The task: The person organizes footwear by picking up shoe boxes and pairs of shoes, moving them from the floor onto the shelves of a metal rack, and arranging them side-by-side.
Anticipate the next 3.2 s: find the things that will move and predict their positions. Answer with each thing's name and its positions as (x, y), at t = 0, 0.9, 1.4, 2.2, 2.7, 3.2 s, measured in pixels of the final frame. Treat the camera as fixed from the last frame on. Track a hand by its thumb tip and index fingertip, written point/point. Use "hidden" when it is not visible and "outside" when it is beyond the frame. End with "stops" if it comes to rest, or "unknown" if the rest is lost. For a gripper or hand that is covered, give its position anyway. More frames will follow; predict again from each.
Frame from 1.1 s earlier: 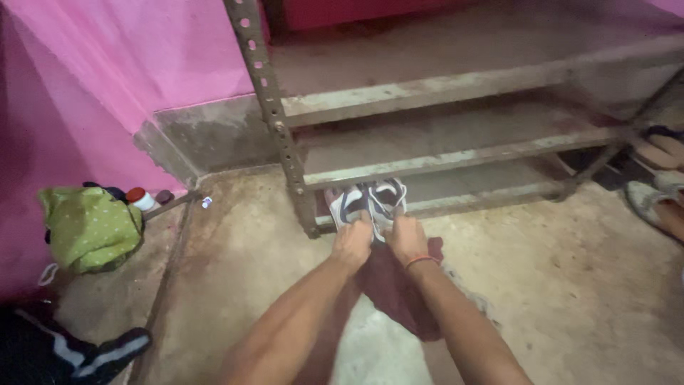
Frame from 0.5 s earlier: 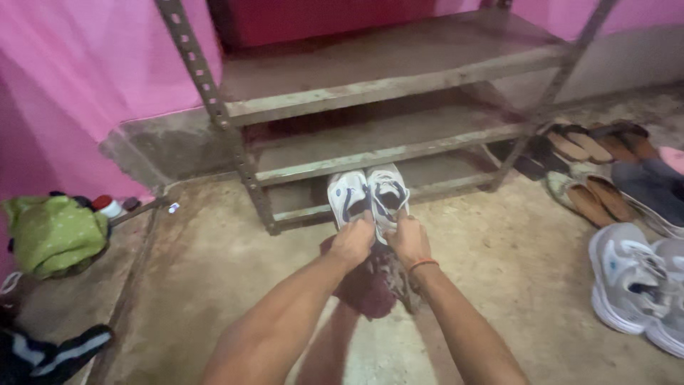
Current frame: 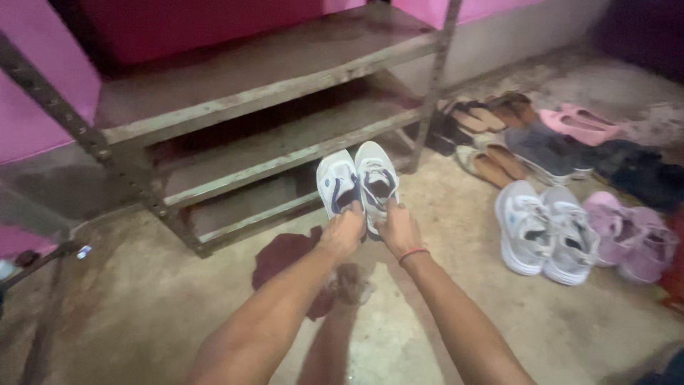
white sneaker with navy lining (left shoe): (338, 186) (522, 162) (594, 224) (603, 292) (607, 313) (609, 332)
white sneaker with navy lining (right shoe): (376, 181) (579, 161) (660, 243) (668, 310) (666, 323) (665, 352)
left hand: (355, 231)/(352, 214) (540, 210)/(538, 195) (590, 281)/(592, 270) (594, 368)/(605, 357) outside/(626, 384) outside
right hand: (377, 223)/(388, 208) (574, 212)/(592, 188) (622, 290)/(647, 285) (628, 364)/(653, 364) outside/(662, 376) outside

